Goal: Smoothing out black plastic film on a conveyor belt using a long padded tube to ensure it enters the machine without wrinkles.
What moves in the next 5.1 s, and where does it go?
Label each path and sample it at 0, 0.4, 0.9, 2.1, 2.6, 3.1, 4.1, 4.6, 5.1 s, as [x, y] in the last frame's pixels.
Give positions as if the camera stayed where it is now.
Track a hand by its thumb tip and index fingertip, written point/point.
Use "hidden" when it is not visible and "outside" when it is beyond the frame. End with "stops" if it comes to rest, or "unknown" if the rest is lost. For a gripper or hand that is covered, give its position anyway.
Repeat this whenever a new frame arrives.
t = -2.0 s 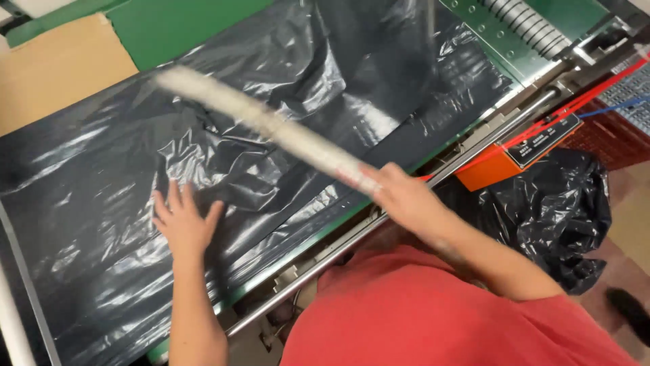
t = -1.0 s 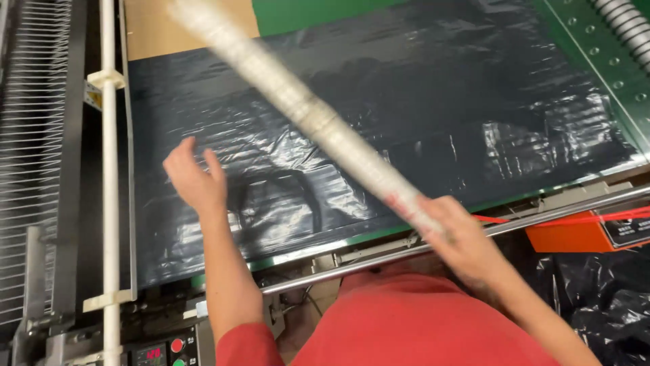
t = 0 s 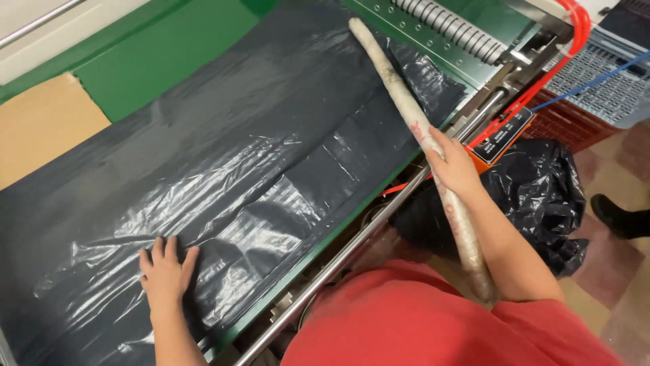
long white padded tube: [414, 120] [353, 110] [197, 283] [282, 143] [265, 148] [163, 288] [396, 102] [292, 128] [196, 280]
black plastic film sheets: hidden hidden hidden hidden hidden [30, 238] [208, 194] [225, 188] [229, 179]
left hand: [194, 247]/[171, 238] [165, 249]/[139, 241] [62, 298]/[25, 305] unknown
right hand: [428, 148]/[430, 127] [396, 175]/[393, 145] [329, 281]/[299, 270] [363, 213]/[347, 190] [353, 219]/[333, 197] [300, 284]/[272, 274] [417, 146]/[415, 122] [369, 190]/[354, 163] [322, 274]/[293, 267]

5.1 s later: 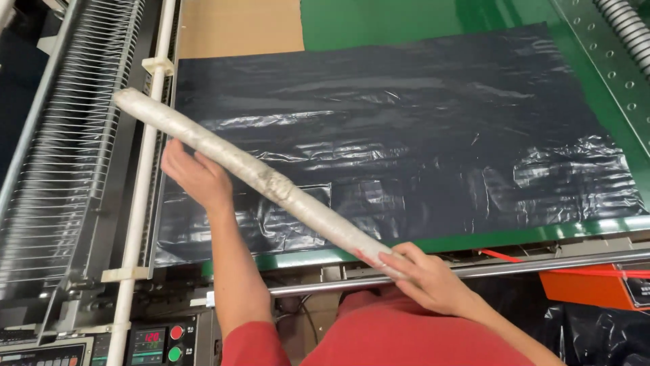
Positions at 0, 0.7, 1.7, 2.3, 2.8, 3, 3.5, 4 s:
long white padded tube: [303, 206] [298, 199] [522, 141] [288, 217] [510, 174] [537, 172] [533, 159] [295, 211]
black plastic film sheets: [381, 147] [381, 147] [363, 164] [391, 150] [352, 157] [347, 153] [363, 150] [387, 149]
left hand: [193, 153]/[180, 137] [207, 150]/[191, 136] [292, 174]/[278, 153] [201, 158]/[181, 146] [284, 172]/[272, 151] [296, 179]/[285, 158] [300, 180]/[286, 159] [237, 152]/[208, 137]
right hand: [400, 278]/[382, 254] [389, 276]/[373, 250] [526, 227]/[536, 199] [388, 285]/[366, 260] [524, 242]/[526, 214] [552, 235]/[559, 209] [536, 220]/[544, 197] [389, 275]/[375, 250]

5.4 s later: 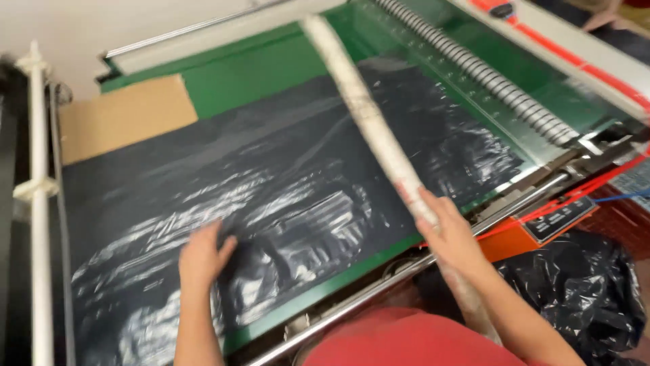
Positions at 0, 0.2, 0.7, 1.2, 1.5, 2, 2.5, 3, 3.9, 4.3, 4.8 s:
long white padded tube: [380, 140] [248, 244] [365, 184] [431, 162] [336, 163] [202, 292] [447, 170] [442, 167] [319, 214] [476, 177] [444, 176]
black plastic film sheets: [279, 198] [293, 198] [285, 203] [294, 190] [283, 195] [283, 195] [260, 182] [267, 198] [276, 199] [276, 208] [277, 200]
left hand: [231, 242]/[218, 225] [157, 243]/[134, 232] [204, 244]/[177, 230] [234, 261]/[220, 251] [190, 241]/[173, 228] [152, 240]/[121, 233] [228, 242]/[201, 225] [246, 257]/[233, 249] [216, 243]/[191, 231] [296, 277]/[293, 251] [291, 271]/[294, 269]
right hand: [423, 220]/[422, 192] [361, 280]/[342, 255] [410, 228]/[399, 208] [457, 208]/[459, 186] [402, 239]/[399, 211] [331, 268]/[333, 261] [467, 213]/[467, 196] [464, 216]/[466, 195] [385, 257]/[371, 237] [508, 221]/[505, 204] [487, 251]/[484, 223]

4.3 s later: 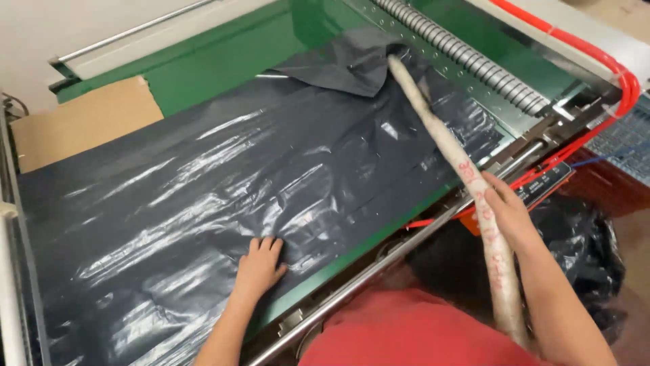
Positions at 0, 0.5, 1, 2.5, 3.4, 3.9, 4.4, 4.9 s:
long white padded tube: [452, 150] [419, 153] [408, 91] [353, 137] [443, 134] [299, 164] [182, 281] [408, 142]
black plastic film sheets: [254, 203] [255, 195] [255, 196] [266, 191] [260, 199] [262, 198] [262, 188] [254, 206]
left hand: [285, 270]/[278, 245] [279, 265]/[283, 262] [282, 267]/[284, 260] [289, 250]/[291, 249] [278, 254]/[283, 253] [292, 254]/[287, 251] [86, 276]/[89, 280] [274, 266]/[271, 237]
right hand: [485, 191]/[482, 175] [467, 224]/[463, 196] [434, 147]/[433, 122] [404, 215]/[398, 185] [455, 175]/[460, 156] [366, 224]/[355, 196] [300, 294]/[275, 278] [430, 188]/[429, 166]

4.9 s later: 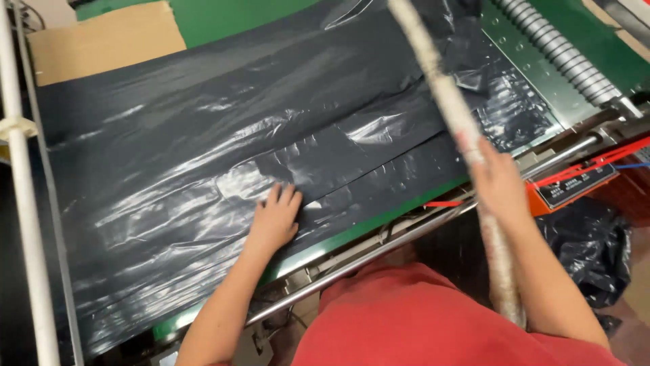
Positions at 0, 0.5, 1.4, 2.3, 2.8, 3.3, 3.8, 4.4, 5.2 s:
long white padded tube: [456, 114] [458, 107] [229, 185] [366, 107] [331, 127] [272, 170] [334, 134] [451, 116] [466, 104]
black plastic film sheets: [284, 158] [290, 155] [397, 96] [397, 96] [397, 96] [397, 96] hidden hidden hidden
black plastic film sheets: hidden hidden hidden hidden hidden hidden [206, 142] [248, 146] [258, 147]
left hand: [292, 223]/[292, 193] [282, 213]/[288, 210] [153, 200]/[137, 193] [209, 193]/[206, 190] [165, 195]/[156, 185] [143, 198]/[136, 190] [193, 191]/[173, 178] [262, 218]/[250, 196] [302, 161]/[293, 156]
right hand: [470, 167]/[472, 143] [479, 162]/[484, 135] [324, 235]/[300, 213] [415, 198]/[412, 171] [401, 201]/[391, 178] [364, 223]/[345, 205] [387, 191]/[373, 174] [471, 175]/[469, 152] [492, 186]/[494, 158]

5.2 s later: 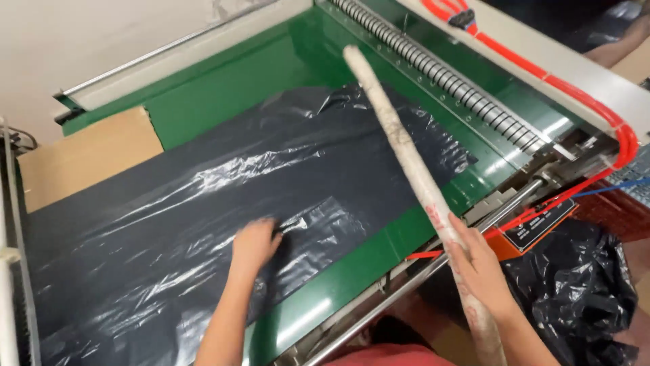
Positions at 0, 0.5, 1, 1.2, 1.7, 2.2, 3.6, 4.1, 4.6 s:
long white padded tube: [414, 168] [430, 158] [441, 151] [445, 149] [426, 161] [416, 162] [427, 145] [388, 130] [341, 181]
black plastic film sheets: [239, 224] [258, 189] [305, 170] [295, 147] [278, 185] [260, 204] [250, 207] [254, 206] [260, 202]
left hand: [280, 233]/[272, 228] [344, 80]/[344, 73] [376, 107]/[374, 93] [434, 152]/[431, 146] [348, 216]/[347, 194] [354, 216]/[354, 217] [314, 243]/[314, 242] [317, 266]/[313, 262] [182, 227]/[172, 227]

